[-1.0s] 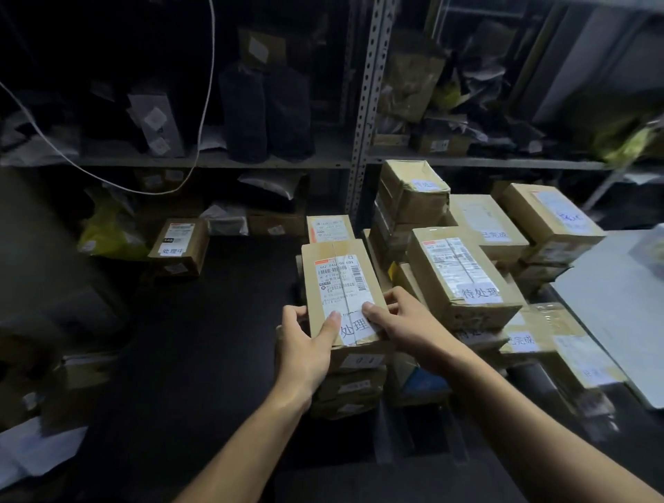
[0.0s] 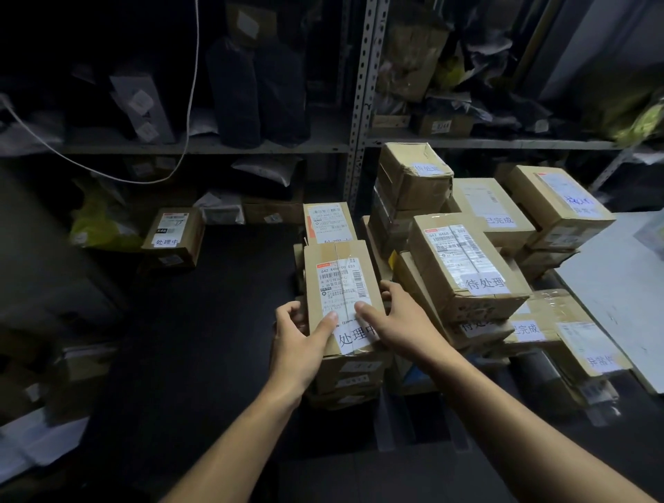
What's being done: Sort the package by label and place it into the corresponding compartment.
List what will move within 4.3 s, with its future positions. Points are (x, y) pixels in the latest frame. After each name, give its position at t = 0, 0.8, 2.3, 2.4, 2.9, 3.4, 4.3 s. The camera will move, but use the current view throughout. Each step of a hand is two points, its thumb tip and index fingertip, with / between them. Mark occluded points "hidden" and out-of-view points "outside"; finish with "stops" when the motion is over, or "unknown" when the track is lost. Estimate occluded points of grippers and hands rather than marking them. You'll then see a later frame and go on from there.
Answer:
cardboard box with long white label: (345, 301) (381, 295) stops
small cardboard box with X46 label: (173, 235) (173, 235) (163, 235) (161, 233) (158, 222) (243, 212) (351, 238)
left hand: (334, 313)/(304, 301) (167, 245)/(144, 242) (153, 246)/(150, 249) (150, 245)/(146, 249) (144, 236)/(137, 243) (228, 226)/(217, 235) (343, 251)/(321, 259)
right hand: (356, 302)/(376, 281) (190, 228)/(216, 204) (169, 239)/(176, 241) (168, 239)/(174, 239) (174, 227)/(176, 227) (267, 215)/(265, 224) (379, 247)/(374, 254)

